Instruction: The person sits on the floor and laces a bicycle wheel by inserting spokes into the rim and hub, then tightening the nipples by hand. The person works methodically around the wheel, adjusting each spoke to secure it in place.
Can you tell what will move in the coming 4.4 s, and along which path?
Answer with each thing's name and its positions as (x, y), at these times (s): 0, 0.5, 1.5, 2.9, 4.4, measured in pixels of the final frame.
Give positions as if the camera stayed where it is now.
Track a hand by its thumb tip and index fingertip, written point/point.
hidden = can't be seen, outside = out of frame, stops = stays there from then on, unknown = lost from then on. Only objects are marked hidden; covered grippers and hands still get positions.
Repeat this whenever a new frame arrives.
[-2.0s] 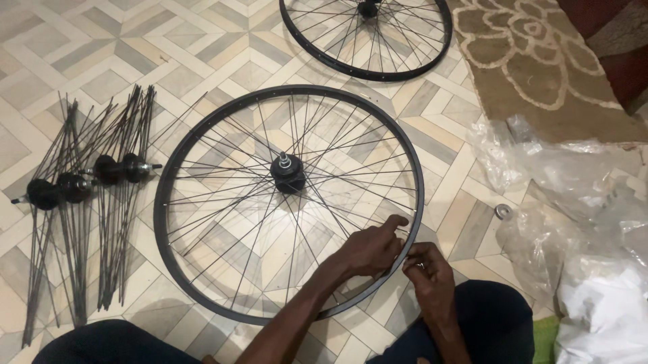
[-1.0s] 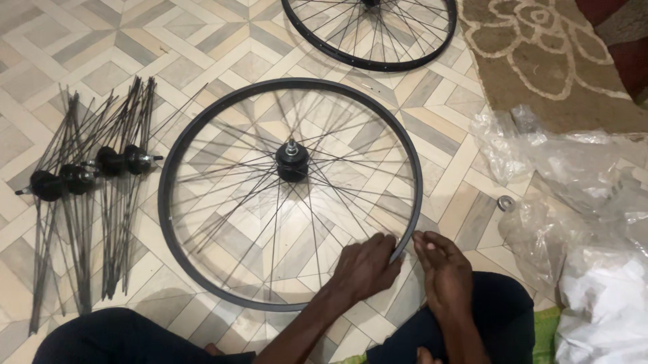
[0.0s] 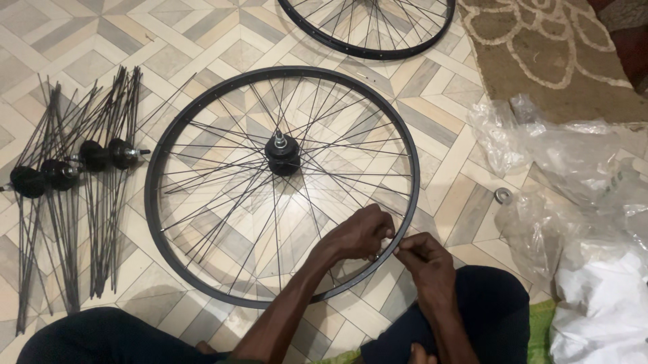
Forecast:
left hand: (385, 229)/(387, 238) (381, 232)/(383, 243) (388, 232)/(388, 240) (390, 232)/(391, 231) (393, 237)/(403, 210)

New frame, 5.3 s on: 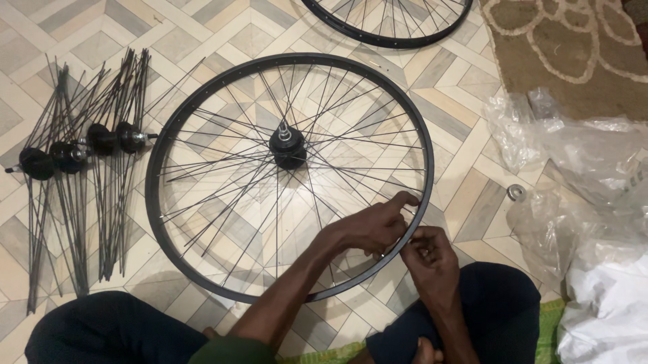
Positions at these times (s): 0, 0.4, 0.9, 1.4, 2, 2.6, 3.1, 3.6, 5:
left hand: (400, 228)/(413, 201) (394, 231)/(414, 201) (397, 227)/(413, 198) (392, 231)/(407, 194) (395, 226)/(412, 196) (395, 228)/(409, 196) (342, 191)/(346, 165) (273, 160)/(272, 153) (288, 174)/(306, 180)
right hand: (406, 247)/(413, 240) (406, 245)/(409, 240) (407, 241)/(410, 237) (405, 243)/(407, 239) (405, 240)/(407, 237) (404, 241)/(405, 238) (411, 238)/(407, 233) (411, 235)/(409, 226) (428, 227)/(419, 222)

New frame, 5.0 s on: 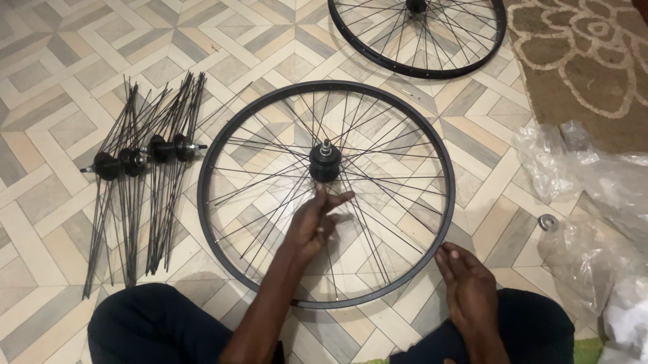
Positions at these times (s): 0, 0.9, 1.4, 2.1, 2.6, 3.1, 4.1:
left hand: (319, 190)/(335, 197) (403, 266)/(399, 262) (409, 262)/(409, 266) (421, 251)/(418, 257) (418, 251)/(418, 258) (428, 249)/(434, 236) (426, 247)/(437, 223)
right hand: (454, 252)/(445, 246) (449, 248)/(444, 248) (455, 248)/(449, 249) (430, 272)/(437, 269) (431, 270)/(442, 262) (431, 269)/(439, 256) (431, 268)/(434, 260)

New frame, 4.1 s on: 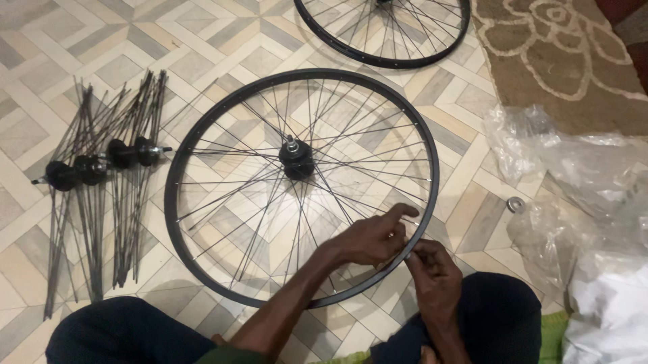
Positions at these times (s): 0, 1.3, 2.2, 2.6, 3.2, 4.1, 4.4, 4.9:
black spoked bicycle wheel: (301, 182) (299, 182) (291, 182) (288, 190) (303, 184) (300, 161) (308, 169) (318, 187)
left hand: (402, 237)/(412, 212) (393, 247)/(408, 214) (407, 257)/(392, 251) (412, 254)/(395, 252) (418, 240)/(406, 236) (427, 191)/(416, 186) (436, 209)/(424, 203) (433, 233)/(442, 232)
right hand: (409, 256)/(412, 248) (407, 257)/(411, 247) (496, 302)/(507, 286) (400, 323)/(406, 310) (542, 330)/(546, 321) (560, 327)/(560, 320) (567, 305)/(567, 299) (579, 324)/(579, 318)

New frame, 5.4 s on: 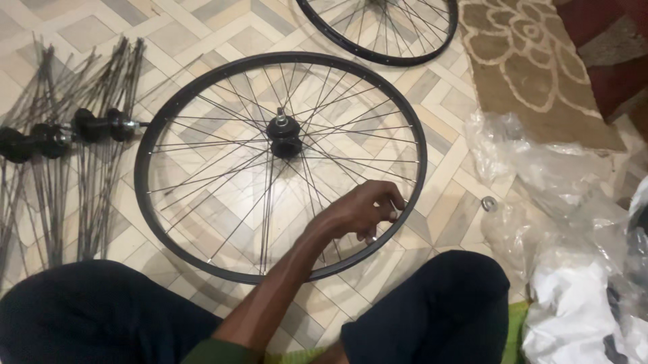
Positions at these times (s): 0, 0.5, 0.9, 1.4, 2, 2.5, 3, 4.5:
handful of silver spoke nipples: hidden (421, 257) (416, 269) (412, 246) (409, 241) (404, 240) stops
left hand: (390, 216)/(396, 208) (382, 216)/(379, 207) (373, 214)/(390, 209) (384, 220)/(384, 211) (369, 227)/(375, 216) (380, 223)/(375, 213) (383, 211)/(384, 201) (377, 218)/(363, 226)
right hand: (572, 319)/(572, 315) (424, 235)/(415, 221) (411, 231)/(406, 226) (389, 238)/(395, 234) (388, 238)/(393, 234) (383, 235)/(386, 231) (383, 232)/(386, 224) (383, 237)/(383, 232)

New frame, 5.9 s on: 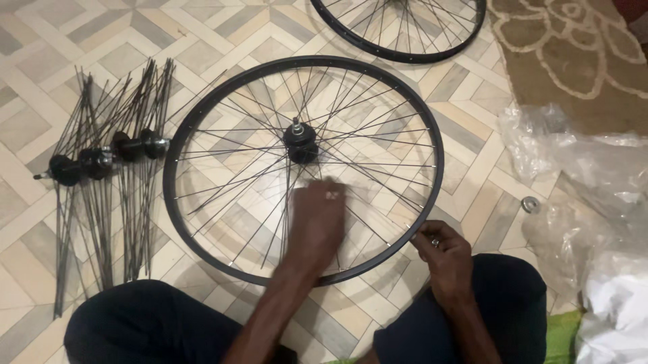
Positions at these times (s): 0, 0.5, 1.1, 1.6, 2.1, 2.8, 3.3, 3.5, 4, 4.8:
left hand: (338, 197)/(342, 187) (393, 211)/(383, 213) (402, 222)/(410, 217) (404, 219)/(405, 219) (410, 228)/(417, 209) (405, 223)/(414, 201) (409, 225)/(417, 196) (407, 223)/(415, 197) (406, 227)/(418, 201) (400, 228)/(415, 199)

